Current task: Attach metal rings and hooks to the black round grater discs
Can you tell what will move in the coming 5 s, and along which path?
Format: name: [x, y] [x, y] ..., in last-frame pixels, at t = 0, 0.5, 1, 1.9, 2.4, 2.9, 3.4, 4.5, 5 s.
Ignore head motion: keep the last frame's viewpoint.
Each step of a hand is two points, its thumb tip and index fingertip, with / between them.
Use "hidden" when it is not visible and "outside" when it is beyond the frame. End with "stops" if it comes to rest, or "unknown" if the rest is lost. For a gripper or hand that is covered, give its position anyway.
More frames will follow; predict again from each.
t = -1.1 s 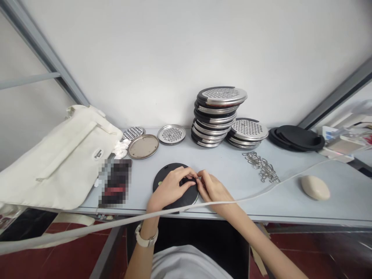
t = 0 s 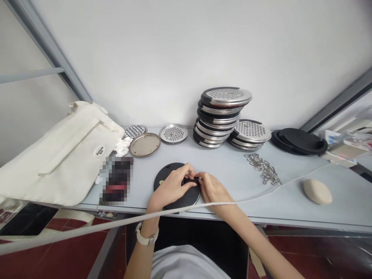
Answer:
black round grater disc with steel face: [177, 188] [177, 186] [177, 186] [177, 186] [176, 184] [178, 185] [187, 181] [262, 152] [263, 123]
small metal ring and hook: [198, 179] hidden hidden [199, 186] [198, 187] [201, 187] [205, 196] hidden hidden
left hand: [195, 182]/[196, 179] [195, 181]/[193, 174] [194, 180]/[192, 170] [194, 174]/[195, 168] [154, 183]/[154, 181] [163, 176]/[160, 173] [169, 166]/[168, 162] [165, 172]/[167, 172] [165, 174]/[169, 175]
right hand: [201, 183]/[196, 181] [200, 185]/[192, 177] [201, 185]/[191, 175] [204, 192]/[192, 175] [203, 194]/[192, 176] [205, 194]/[194, 172] [208, 191]/[197, 170] [273, 162]/[269, 157] [279, 122]/[271, 123]

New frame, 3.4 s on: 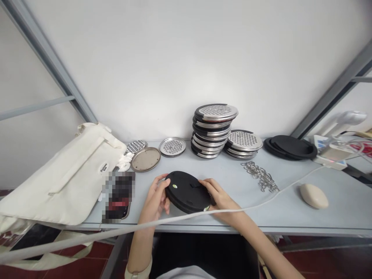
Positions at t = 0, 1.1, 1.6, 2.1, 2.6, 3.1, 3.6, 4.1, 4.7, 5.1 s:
black round grater disc with steel face: [188, 192] [254, 160] [252, 134] [249, 135] stops
plain silver round tray: [146, 160] [146, 160] [146, 160] [146, 160] [146, 160] [147, 158] [147, 157] [166, 166] [193, 185] [177, 167]
gold round tray: hidden hidden hidden hidden hidden hidden hidden [165, 168] [191, 188] [191, 187]
left hand: [170, 178]/[169, 175] [166, 184]/[168, 185] [167, 186]/[170, 187] [167, 187]/[171, 189] [159, 182]/[162, 183] [154, 165]/[153, 162] [151, 165]/[152, 165] [168, 179]/[171, 182] [196, 204]/[200, 207] [174, 185]/[175, 184]
right hand: [210, 202]/[197, 181] [267, 169]/[263, 165] [268, 131]/[261, 133] unknown

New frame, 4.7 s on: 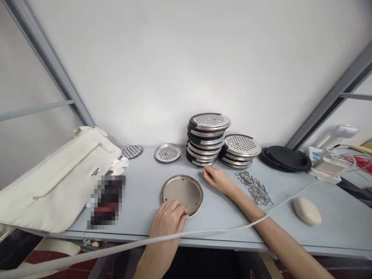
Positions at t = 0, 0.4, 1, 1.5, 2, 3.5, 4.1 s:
plain silver round tray: [183, 195] [166, 175] [145, 174] [142, 167] stops
flat perforated metal plate: [132, 151] [132, 151] [132, 151] [132, 151] [133, 151] [146, 138] [185, 208]
left hand: [185, 214]/[189, 218] [163, 193]/[164, 192] [147, 185]/[149, 187] [138, 174]/[138, 171] [131, 157]/[130, 155] [144, 145]/[142, 146] [176, 220]/[176, 228]
right hand: [205, 172]/[206, 177] [201, 175]/[205, 180] [197, 183]/[201, 182] [197, 184]/[201, 182] [197, 185]/[200, 182] [198, 185]/[198, 184] [197, 184]/[197, 185]

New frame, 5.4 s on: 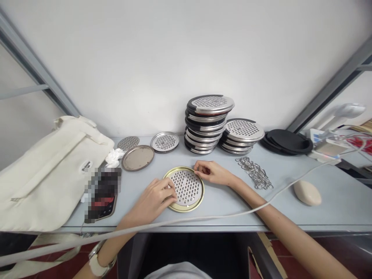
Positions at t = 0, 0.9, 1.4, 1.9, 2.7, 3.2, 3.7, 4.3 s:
left hand: [176, 197]/[177, 201] [169, 192]/[169, 184] [169, 192]/[172, 190] [193, 201]/[195, 182] [193, 197]/[181, 165] [200, 193]/[182, 162] [196, 195]/[180, 163] [195, 192]/[181, 170]

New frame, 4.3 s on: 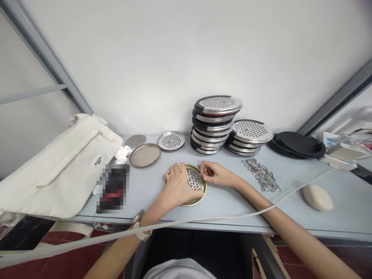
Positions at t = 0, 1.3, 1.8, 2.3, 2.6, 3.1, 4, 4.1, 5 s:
left hand: [201, 191]/[187, 168] [197, 190]/[184, 165] [187, 205]/[186, 166] [186, 204]/[184, 164] [184, 203]/[184, 162] [185, 203]/[184, 162] stops
right hand: [204, 177]/[204, 175] [204, 177]/[205, 175] [203, 176]/[201, 173] [198, 201]/[189, 163] [197, 202]/[187, 162] [196, 201]/[187, 163] [194, 201]/[184, 165] [193, 202]/[184, 164] [192, 201]/[182, 167]

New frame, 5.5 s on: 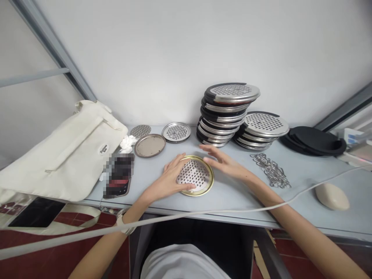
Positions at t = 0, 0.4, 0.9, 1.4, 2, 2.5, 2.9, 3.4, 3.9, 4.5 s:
rimmed perforated steel lid: [176, 132] [176, 132] [176, 132] [176, 132] [177, 131] [177, 129] [177, 127] [170, 121] [169, 137] [173, 135]
left hand: [195, 189]/[193, 161] [192, 202]/[196, 180] [184, 185]/[186, 169] [161, 140]/[167, 138] [178, 141]/[179, 143] [176, 135]/[177, 137] [176, 133]/[175, 135] [166, 129]/[166, 131] [165, 150]/[166, 151] [167, 145]/[167, 148]
right hand: [207, 161]/[200, 147] [206, 160]/[205, 159] [208, 155]/[209, 161] [212, 151]/[215, 158] [217, 151]/[211, 148] [216, 153]/[210, 152] [216, 154]/[209, 153] [215, 155]/[209, 154] [214, 157]/[207, 156] [213, 157]/[206, 157]

